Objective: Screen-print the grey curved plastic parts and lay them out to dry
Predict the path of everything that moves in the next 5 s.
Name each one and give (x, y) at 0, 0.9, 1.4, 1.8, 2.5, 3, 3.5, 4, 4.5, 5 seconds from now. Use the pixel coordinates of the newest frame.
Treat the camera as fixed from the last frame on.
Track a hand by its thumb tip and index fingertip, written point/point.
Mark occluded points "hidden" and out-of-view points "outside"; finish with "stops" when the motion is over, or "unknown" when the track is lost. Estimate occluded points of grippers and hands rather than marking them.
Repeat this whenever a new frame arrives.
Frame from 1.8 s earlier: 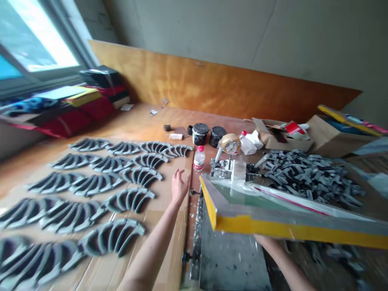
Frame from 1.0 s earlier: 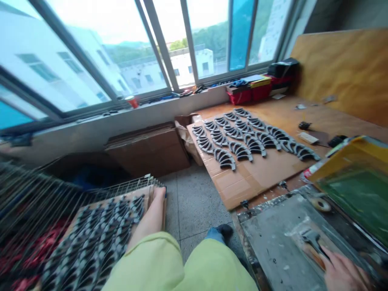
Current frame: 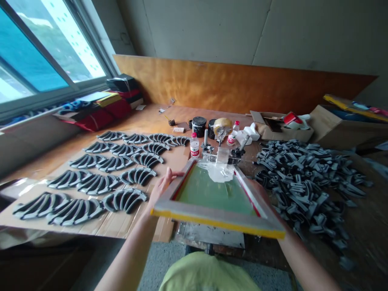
screen-printing frame with green mesh: (215, 194) (210, 207) (210, 207) (209, 208) (222, 153) (222, 153) (222, 153) (224, 153) (212, 203) (208, 207)
small clear squeegee: (222, 158) (220, 179) (218, 184) (218, 168) hidden hidden hidden hidden (221, 160) (218, 170)
grey curved plastic part: hidden hidden hidden hidden (223, 189) (185, 193) (170, 212) (165, 206) stops
grey curved plastic part: hidden hidden hidden hidden hidden hidden (244, 198) (221, 189) hidden hidden
left hand: (173, 171)/(182, 175) (184, 201)/(183, 195) (184, 201)/(183, 196) (184, 200)/(183, 195) (181, 159)/(186, 161) (186, 193)/(186, 204) (173, 190)/(171, 198) (169, 144)/(181, 156) (171, 184)/(180, 185) (183, 204)/(182, 197)
right hand: (242, 183)/(240, 181) (224, 181)/(219, 182) (225, 185)/(221, 188) (220, 178)/(213, 167) (229, 193)/(227, 187) (241, 205)/(240, 201) (248, 200)/(242, 195) (225, 194)/(220, 188) (236, 184)/(231, 181) (220, 175)/(218, 173)

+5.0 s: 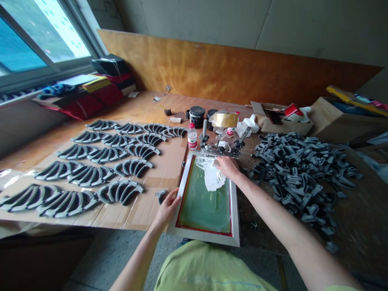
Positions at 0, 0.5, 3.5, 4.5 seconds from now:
screen-printing frame with green mesh: (206, 199) (207, 198) (213, 190) (207, 198)
small clear squeegee: (216, 162) (218, 179) (220, 151) (217, 173)
left hand: (181, 196)/(180, 189) (180, 196)/(180, 192) (168, 171)/(176, 174) (181, 196)/(180, 192)
right hand: (218, 167)/(216, 165) (222, 179)/(219, 182) unknown

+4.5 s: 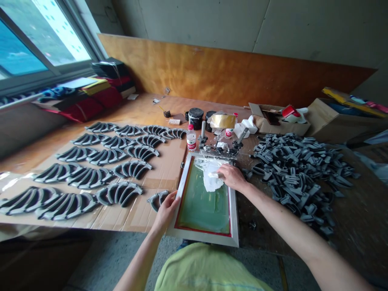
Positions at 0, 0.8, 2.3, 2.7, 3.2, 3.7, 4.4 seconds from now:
screen-printing frame with green mesh: (206, 199) (215, 177) (217, 147) (217, 147) (208, 195) (206, 199) (206, 199)
small clear squeegee: (215, 174) (220, 150) (220, 150) (220, 150) (220, 150) (215, 163) (215, 175)
grey curved plastic part: hidden hidden (241, 174) (217, 182) hidden hidden hidden
left hand: (180, 197)/(179, 192) (166, 154)/(177, 157) unknown
right hand: (222, 177)/(218, 179) (237, 158)/(238, 155) (235, 174)/(239, 171) (218, 184)/(222, 172) unknown

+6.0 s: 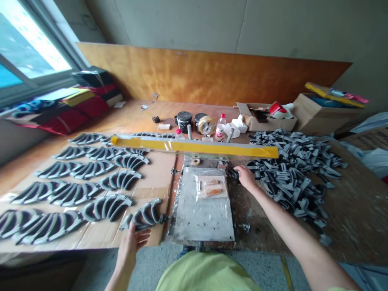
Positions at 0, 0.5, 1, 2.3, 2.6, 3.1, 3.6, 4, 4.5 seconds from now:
screen-printing frame with green mesh: (199, 150) (199, 150) (199, 150) (197, 206) (198, 204) (198, 204) (199, 205) (199, 206) hidden
small clear squeegee: hidden hidden hidden (208, 157) (207, 161) (204, 175) (205, 181) (205, 170) (210, 148)
grey curved plastic part: (233, 173) (235, 170) hidden hidden hidden hidden hidden hidden (211, 185)
left hand: (139, 220)/(148, 226) (135, 223)/(138, 238) (140, 219)/(141, 231) (158, 186)/(165, 185) (171, 200)/(170, 194) (171, 201)/(172, 197) stops

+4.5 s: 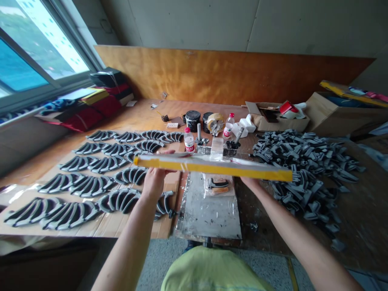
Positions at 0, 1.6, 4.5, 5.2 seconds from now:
screen-printing frame with green mesh: hidden (223, 147) (206, 202) (206, 203)
small clear squeegee: (217, 146) (217, 146) (217, 146) (212, 170)
grey curved plastic part: (167, 203) (166, 201) (173, 149) (173, 149)
grey curved plastic part: (161, 206) (159, 203) (171, 149) (171, 149)
grey curved plastic part: (157, 212) (152, 206) (166, 149) (166, 149)
grey curved plastic part: hidden (145, 212) (162, 149) (162, 149)
grey curved plastic part: (218, 184) (137, 221) (156, 150) (156, 150)
right hand: (234, 166)/(234, 165) (246, 169)/(249, 163) (236, 171)/(232, 168) (219, 174)/(216, 174)

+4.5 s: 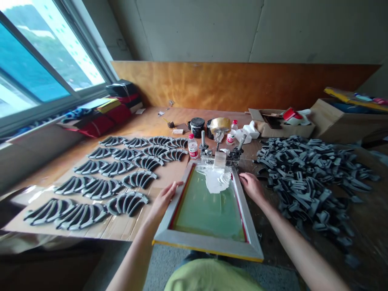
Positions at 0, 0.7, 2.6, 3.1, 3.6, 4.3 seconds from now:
screen-printing frame with green mesh: (209, 207) (209, 208) (219, 154) (219, 154) (219, 155) (209, 203)
small clear squeegee: (220, 161) (219, 177) hidden hidden hidden (219, 160)
grey curved plastic part: hidden hidden (194, 198) (182, 198) (169, 197) (169, 197)
grey curved plastic part: hidden hidden hidden (259, 181) (216, 190) hidden
left hand: (178, 183)/(183, 183) (185, 198)/(185, 193) (194, 198)/(198, 212) unknown
right hand: (239, 177)/(235, 174) (223, 180)/(220, 180) (224, 196)/(221, 195) (253, 186)/(258, 184) (223, 194)/(217, 191) (239, 178)/(235, 179)

